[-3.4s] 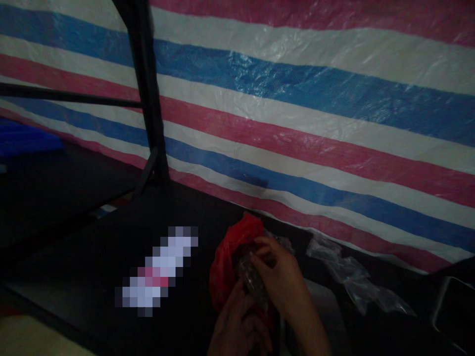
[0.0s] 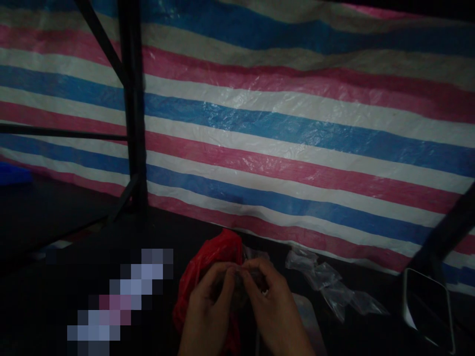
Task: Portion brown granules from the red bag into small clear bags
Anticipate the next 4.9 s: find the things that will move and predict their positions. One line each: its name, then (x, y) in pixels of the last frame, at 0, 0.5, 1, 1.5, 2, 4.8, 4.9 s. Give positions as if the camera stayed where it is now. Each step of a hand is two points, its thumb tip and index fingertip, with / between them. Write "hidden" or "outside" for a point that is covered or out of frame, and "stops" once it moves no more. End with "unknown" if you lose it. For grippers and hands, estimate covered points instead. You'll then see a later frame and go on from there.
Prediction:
red plastic bag of brown granules: (209, 267) (218, 280) (215, 280) (214, 278) (214, 278) (211, 295) (211, 294)
small clear zip bag: (240, 287) (257, 272) (270, 261) stops
small clear zip bag: (324, 276) (324, 276) (324, 276) (322, 278) (320, 281) hidden (191, 323)
left hand: (238, 267)/(242, 269) (202, 267)/(196, 258) (192, 278)/(186, 275) (189, 287)/(162, 270) (185, 297)/(178, 284) unknown
right hand: (239, 270)/(235, 273) (289, 243)/(287, 245) (243, 274)/(231, 266) (304, 268)/(299, 259) (313, 284)/(311, 293) (248, 280)/(232, 281) (246, 281)/(228, 280)

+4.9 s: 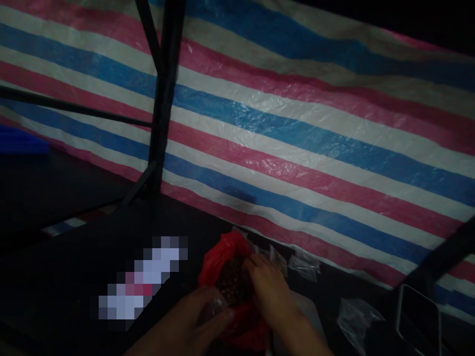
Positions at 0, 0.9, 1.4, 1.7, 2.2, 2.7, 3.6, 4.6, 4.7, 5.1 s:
small clear zip bag: (215, 308) (214, 291) (213, 282) (218, 283) (208, 286) (196, 276) (214, 281) (204, 270) (202, 270) (200, 275)
small clear scoop cup: hidden (231, 280) (233, 269) (228, 276) (230, 266) (230, 270) (230, 272) (231, 265) (233, 267) (225, 271)
right hand: (259, 277)/(241, 274) (241, 293)/(224, 275) (239, 283)/(228, 260) (241, 287)/(211, 270) (245, 276)/(218, 263) (239, 277)/(223, 264) (239, 281)/(221, 264) (239, 272)/(229, 257) (238, 274)/(227, 259) (229, 280)/(218, 266)

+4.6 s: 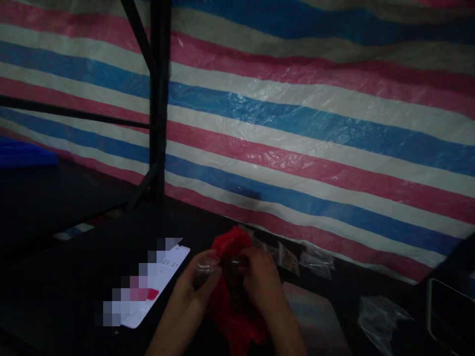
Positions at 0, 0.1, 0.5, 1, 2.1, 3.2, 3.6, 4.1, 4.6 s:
small clear zip bag: (205, 272) (202, 272) (198, 277) (202, 278) (211, 281) (187, 295) (200, 302) (190, 293) (218, 295)
small clear scoop cup: (238, 264) (240, 265) (232, 271) (236, 272) (246, 270) (253, 286) (248, 299) (244, 286) (241, 283)
left hand: (226, 258)/(222, 252) (222, 257)/(219, 251) (214, 260)/(211, 251) (222, 267)/(216, 255) (231, 280)/(224, 262) (207, 279)/(201, 283) (223, 297)/(214, 306) (217, 286)/(204, 286) (237, 289)/(227, 279)
right hand: (247, 270)/(236, 256) (246, 272)/(233, 258) (237, 279)/(224, 265) (243, 280)/(233, 265) (254, 280)/(236, 263) (267, 300)/(247, 277) (266, 323)/(241, 296) (255, 301)/(240, 278) (250, 300)/(232, 274)

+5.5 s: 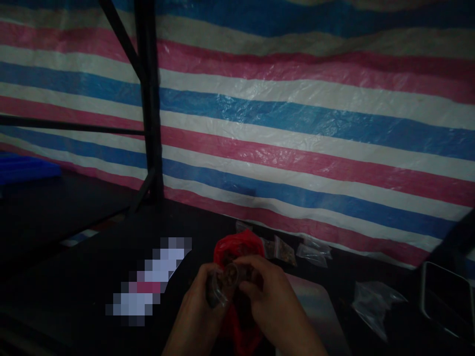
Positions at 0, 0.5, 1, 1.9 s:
small clear zip bag: (218, 289) (212, 276) (227, 267) (316, 322)
small clear scoop cup: (233, 273) (245, 269) (249, 272) (256, 277)
left hand: (232, 280)/(225, 276) (225, 274)/(211, 256) (229, 275)/(215, 242) (223, 276)/(214, 260)
right hand: (245, 288)/(227, 269) (240, 280)/(234, 259) (248, 258)/(238, 259) (318, 284)/(314, 279)

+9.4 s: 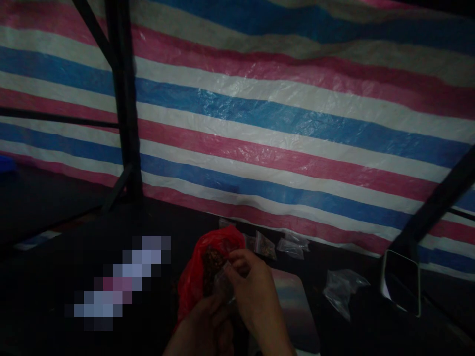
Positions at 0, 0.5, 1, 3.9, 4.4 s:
small clear zip bag: (225, 287) (221, 286) (222, 286) (276, 309) (276, 302)
left hand: (230, 293)/(234, 298) (224, 288)/(226, 303) (222, 297)/(224, 290) unknown
right hand: (227, 268)/(222, 260) (225, 268)/(219, 259) (225, 270)/(216, 262) (270, 254)/(259, 246) (291, 276)/(284, 276)

